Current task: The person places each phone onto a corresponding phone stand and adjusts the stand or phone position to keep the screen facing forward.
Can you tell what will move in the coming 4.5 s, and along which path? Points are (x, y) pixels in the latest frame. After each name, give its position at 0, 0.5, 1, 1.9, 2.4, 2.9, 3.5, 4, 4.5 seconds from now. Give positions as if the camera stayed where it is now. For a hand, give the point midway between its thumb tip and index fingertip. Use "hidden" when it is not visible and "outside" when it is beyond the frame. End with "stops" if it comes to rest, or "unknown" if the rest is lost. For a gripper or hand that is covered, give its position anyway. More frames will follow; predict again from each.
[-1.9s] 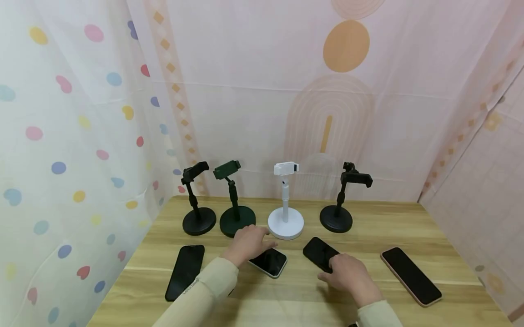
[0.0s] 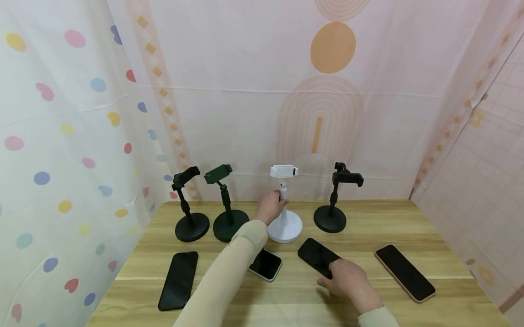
left hand: (273, 200) (277, 203) (274, 201) (272, 172) (270, 175) stops
right hand: (312, 277) (312, 277) (311, 278) (310, 276) (309, 276) (308, 275) (310, 266) stops

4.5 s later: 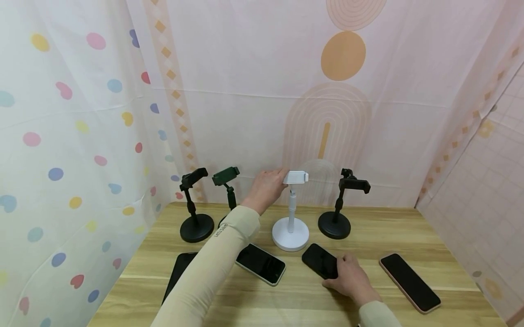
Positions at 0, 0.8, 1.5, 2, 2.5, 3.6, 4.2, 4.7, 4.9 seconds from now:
small black smartphone: (323, 263) (324, 264) (325, 266) (324, 266) (324, 266) (320, 253) (314, 232) (309, 220) (306, 214)
left hand: (276, 179) (277, 179) (276, 178) (268, 180) (252, 184) (250, 193) (258, 189) (263, 187) (264, 185)
right hand: (318, 270) (321, 273) (321, 276) (320, 275) (321, 274) (315, 265) (307, 242) (301, 230) (297, 224)

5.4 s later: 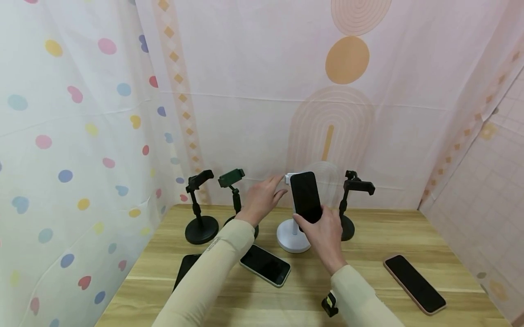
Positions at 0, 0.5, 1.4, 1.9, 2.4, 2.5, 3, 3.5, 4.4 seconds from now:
small black smartphone: (306, 199) (301, 188) (298, 182) stops
right hand: (294, 209) (287, 199) (283, 191) (283, 189) (283, 189) (283, 189) (285, 189) (285, 190) (293, 180)

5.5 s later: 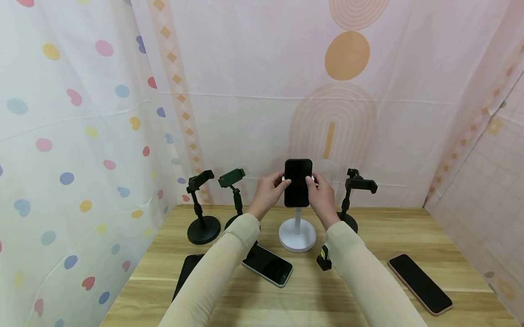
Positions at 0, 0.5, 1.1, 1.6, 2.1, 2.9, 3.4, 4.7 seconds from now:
left hand: (278, 176) (279, 176) (278, 182) (279, 192) (277, 199) (271, 205) (268, 206) (261, 216)
right hand: (295, 174) (296, 174) (295, 180) (288, 197) (286, 209) (285, 208) (280, 208) (295, 216)

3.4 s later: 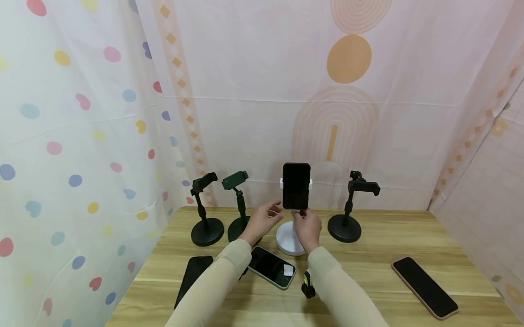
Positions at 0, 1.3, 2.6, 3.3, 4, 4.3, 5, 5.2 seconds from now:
left hand: (271, 208) (264, 218) (249, 248) (247, 255) (249, 256) (252, 258) stops
right hand: (283, 210) (298, 218) (359, 213) (346, 183) (344, 184) (342, 188) stops

